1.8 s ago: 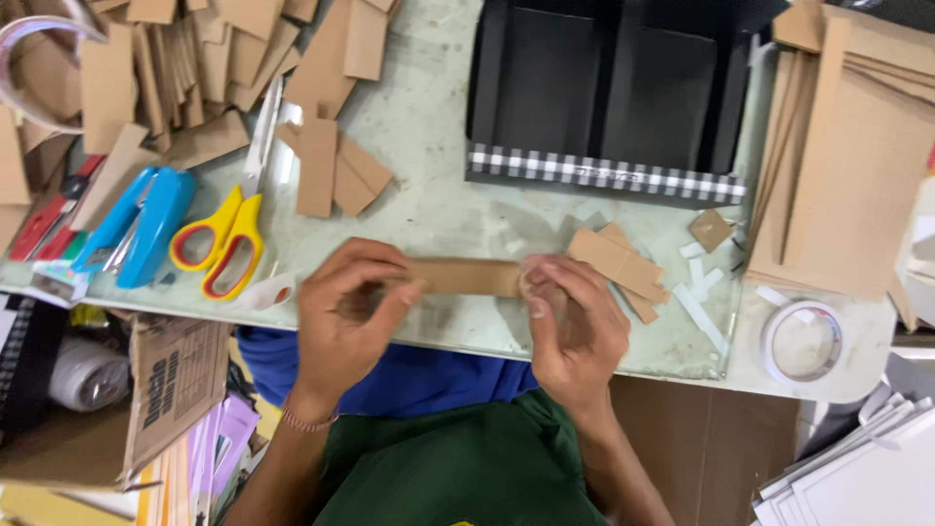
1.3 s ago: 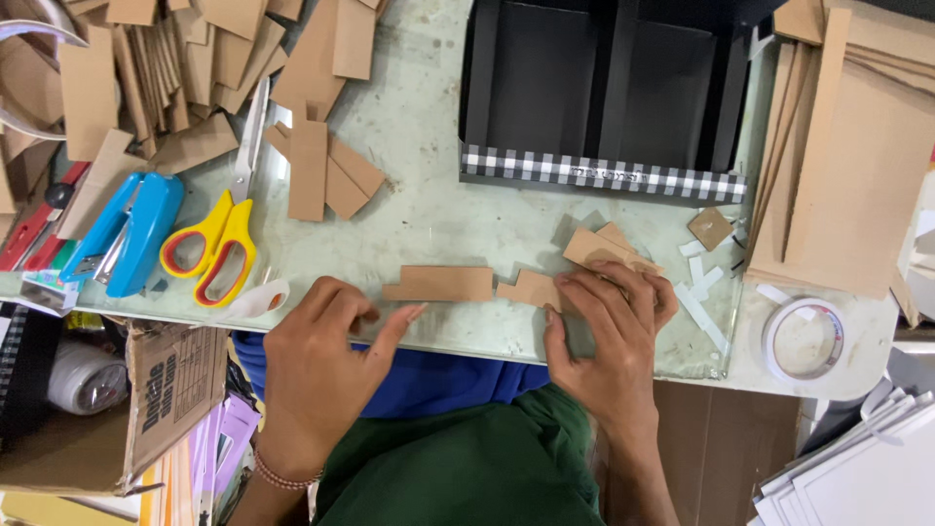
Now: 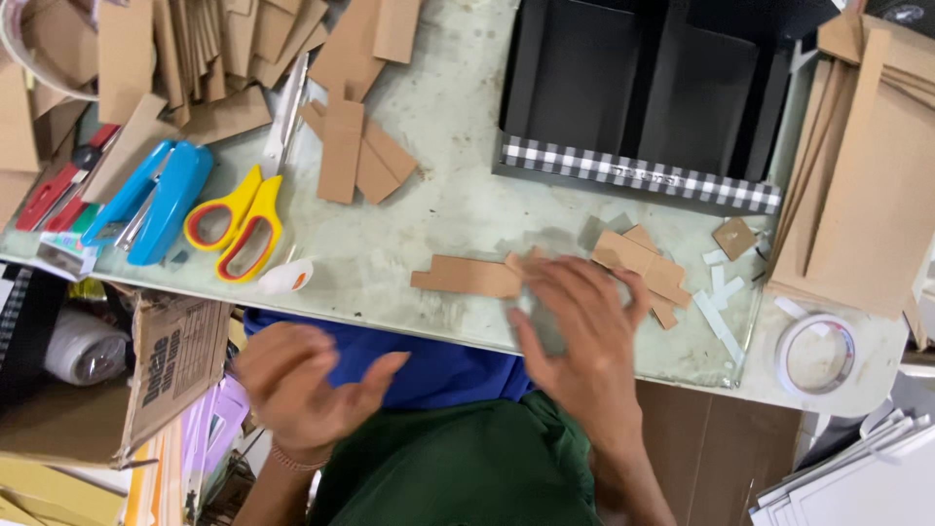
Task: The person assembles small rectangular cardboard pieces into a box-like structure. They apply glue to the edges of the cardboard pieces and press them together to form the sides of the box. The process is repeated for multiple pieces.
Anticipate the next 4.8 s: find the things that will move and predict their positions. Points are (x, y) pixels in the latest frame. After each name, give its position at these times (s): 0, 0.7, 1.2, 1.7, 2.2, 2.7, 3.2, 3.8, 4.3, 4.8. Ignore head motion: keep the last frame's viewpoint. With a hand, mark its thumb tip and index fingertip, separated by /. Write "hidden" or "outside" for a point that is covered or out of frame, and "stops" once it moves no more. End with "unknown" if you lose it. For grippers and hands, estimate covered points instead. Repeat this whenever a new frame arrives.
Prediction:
layered notched cardboard strip: (469, 276) (455, 257) (452, 256) (452, 252) (452, 251) (452, 251) (451, 250) (451, 253) (457, 248) (463, 256)
left hand: (398, 358)/(326, 360) (396, 273)/(383, 239) (393, 267)/(395, 247) (400, 266)/(397, 240) (403, 271)/(397, 243) (406, 272)/(398, 250) (408, 269)/(398, 249) (422, 276)/(392, 237) (420, 271)/(393, 227) (428, 268)/(413, 218)
right hand: (506, 307)/(521, 282) (490, 275)/(485, 269) (489, 271)/(482, 265) (486, 268)/(482, 260) (486, 263)/(482, 257) (488, 261)/(484, 255) (489, 261)/(482, 257) (489, 261)/(484, 260) (487, 263)/(482, 260) (472, 286)/(489, 266)

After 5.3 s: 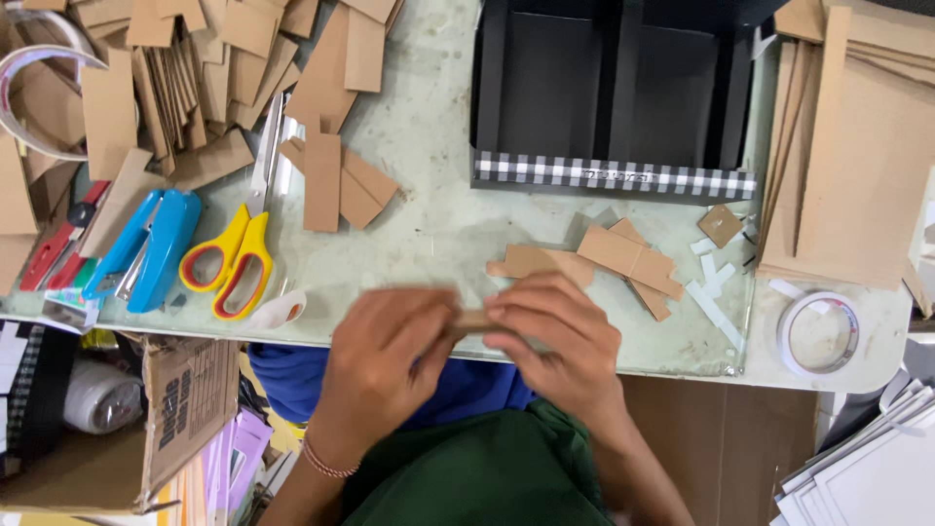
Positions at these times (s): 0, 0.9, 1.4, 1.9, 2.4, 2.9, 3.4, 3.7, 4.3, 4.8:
layered notched cardboard strip: (467, 320) (513, 409) (513, 399) (511, 397) (510, 398) (511, 396) (511, 393) (509, 391) stops
left hand: (460, 328)/(450, 309) (485, 412)/(481, 396) (482, 409)/(482, 388) (481, 409)/(473, 394) (484, 413)/(475, 395) (493, 412)/(478, 393) (496, 410)/(478, 390) (493, 403)/(477, 391) (489, 403)/(476, 388) (496, 398)/(481, 387)
right hand: (479, 339)/(492, 311) (544, 430)/(572, 410) (546, 419)/(572, 400) (545, 416)/(573, 401) (535, 412)/(573, 404) (539, 410)/(572, 399) (537, 407)/(569, 399) (532, 402)/(565, 397) (533, 402)/(563, 391) (539, 396)/(560, 376)

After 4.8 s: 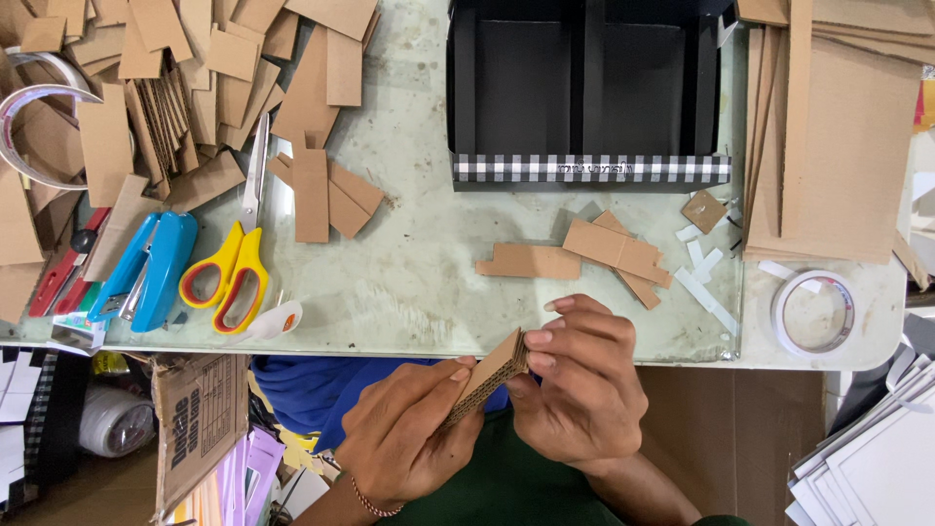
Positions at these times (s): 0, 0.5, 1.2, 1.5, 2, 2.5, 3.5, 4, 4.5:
layered notched cardboard strip: (485, 377) (487, 376) (493, 377) (495, 378) (452, 294) stops
small white glue bottle: (278, 320) (278, 320) (278, 320) (278, 320) (278, 320) (278, 320) (417, 344) (409, 348) (399, 356)
left hand: (481, 390)/(463, 379) (482, 388)/(465, 375) (483, 387)/(467, 375) (481, 385)/(470, 374) (423, 301)/(447, 281) (360, 356)/(352, 343) (432, 352)/(415, 329) (424, 353)/(409, 333) (412, 359)/(397, 341)
right hand: (517, 382)/(537, 362) (521, 378)/(539, 369) (539, 373)/(543, 362) (542, 367)/(543, 360) (498, 314)/(501, 313) (476, 316)/(483, 317) (479, 306)/(506, 274) stops

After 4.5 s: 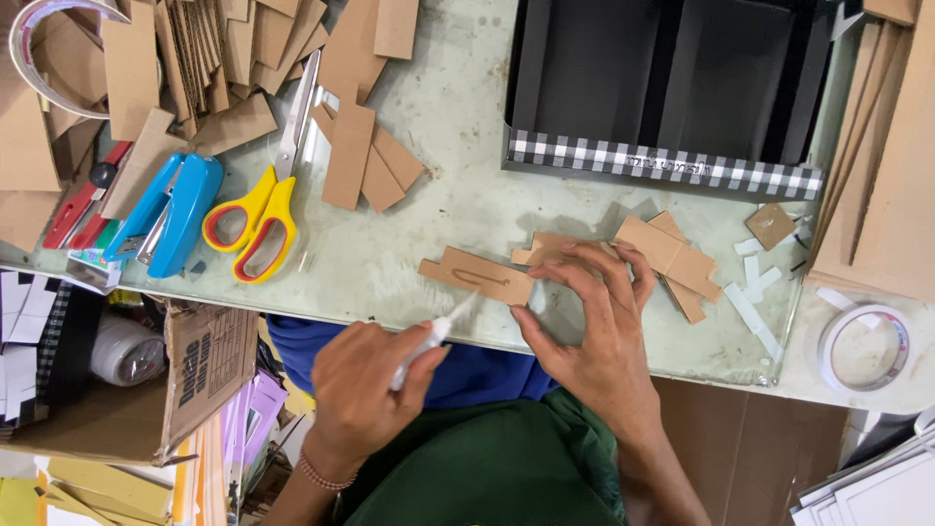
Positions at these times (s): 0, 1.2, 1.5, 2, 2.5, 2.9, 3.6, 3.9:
notched cardboard strip: (561, 248) (561, 248) (571, 254) (552, 262) (480, 273) stops
small white glue bottle: (427, 342) (316, 321) (298, 288) (306, 285) stops
left hand: (441, 349)/(428, 328) (298, 336)/(295, 294) (313, 296)/(287, 277) (306, 328)/(236, 299) (415, 326)/(381, 285) (415, 308)/(387, 268) (417, 308)/(390, 270) (417, 306)/(396, 269)
right hand: (513, 301)/(548, 277) (506, 327)/(546, 267) (580, 281)/(593, 241) (552, 291)/(569, 268) (474, 299)/(482, 285) stops

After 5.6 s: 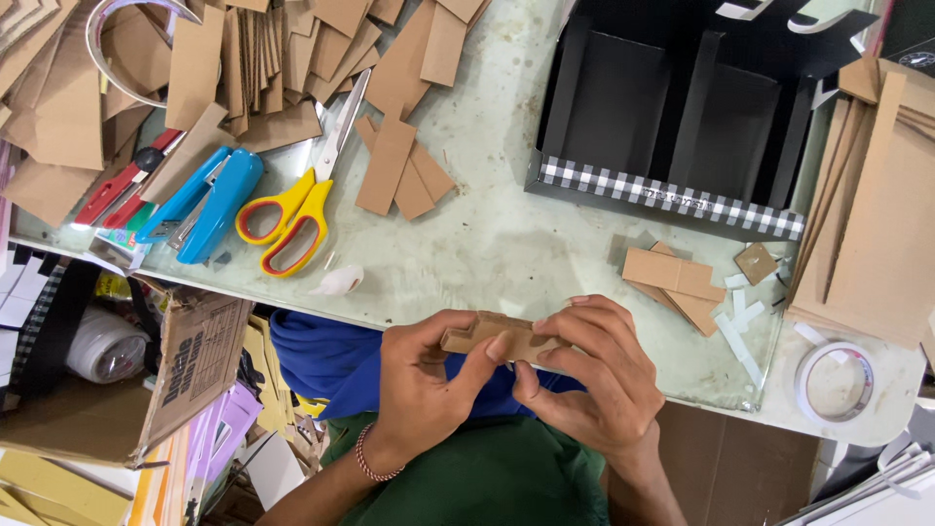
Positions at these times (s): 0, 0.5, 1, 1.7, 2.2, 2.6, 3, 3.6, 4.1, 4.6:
layered notched cardboard strip: (504, 333) (510, 348) (519, 322) (515, 360) (506, 339) (507, 336) (499, 337) (511, 356) (510, 342) (508, 303)
notched cardboard strip: (504, 340) (511, 356) (519, 326) (518, 364) (508, 343) (509, 340) (502, 341) hidden hidden hidden
left hand: (505, 339)/(492, 342) (507, 358)/(498, 342) (490, 339)/(486, 289) (509, 359)/(506, 348) (508, 349)/(498, 334) (505, 345)/(490, 322) (515, 345)/(504, 329) (527, 383)/(526, 325) (526, 358)/(528, 316) (523, 321)/(521, 290)
right hand: (513, 355)/(546, 357) (535, 373)/(543, 326) (536, 345)/(559, 328) (516, 371)/(525, 353) (507, 359)/(515, 342) (511, 356)/(509, 341) (524, 361)/(518, 349) (531, 385)/(557, 334) (535, 372)/(551, 320) (583, 372)/(639, 324)

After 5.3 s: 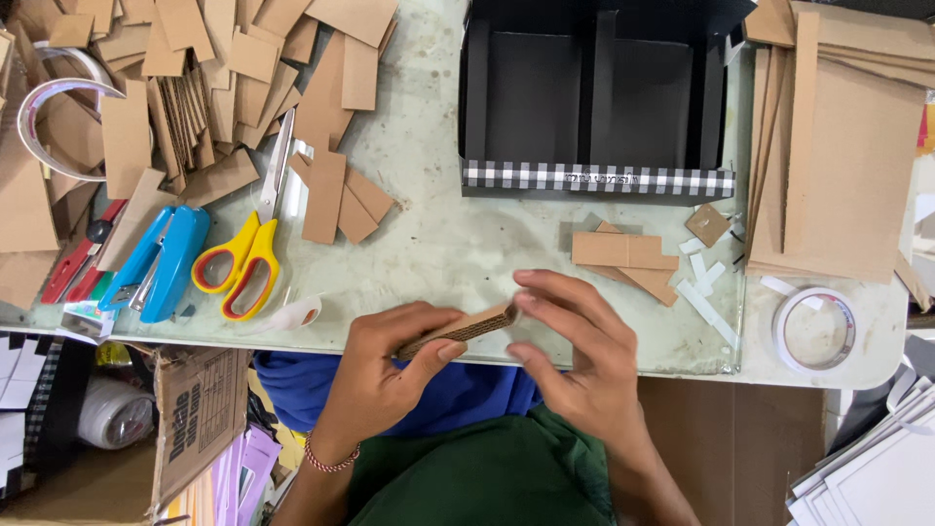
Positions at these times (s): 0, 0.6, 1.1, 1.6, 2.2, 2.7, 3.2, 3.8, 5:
layered notched cardboard strip: (462, 329) (483, 351) (495, 318) (406, 143) stops
small white glue bottle: (297, 313) (297, 313) (297, 313) (297, 313) (297, 313) (297, 313) (284, 329) (309, 346) (319, 339)
notched cardboard strip: (622, 250) (622, 250) (622, 250) (622, 250) (566, 251) (495, 278) (552, 274) (429, 306) (588, 279)
notched cardboard strip: (644, 276) (644, 276) (644, 276) (644, 276) (575, 271) (498, 285) (556, 279) (591, 286) (593, 286)
left hand: (460, 340)/(469, 325) (477, 367)/(475, 349) (492, 329)/(494, 319) (413, 198)/(410, 154) (431, 271)/(427, 244) (318, 361)/(225, 348) (303, 310)/(301, 302) (319, 352)/(288, 332) (333, 341)/(303, 320)
right hand: (513, 343)/(514, 299) (489, 360)/(492, 341) (528, 340)/(533, 311) (631, 293)/(648, 243) (588, 296)/(597, 259) (513, 310)/(512, 272) (567, 307)/(577, 275) (476, 327)/(486, 297) (603, 308)/(619, 257)

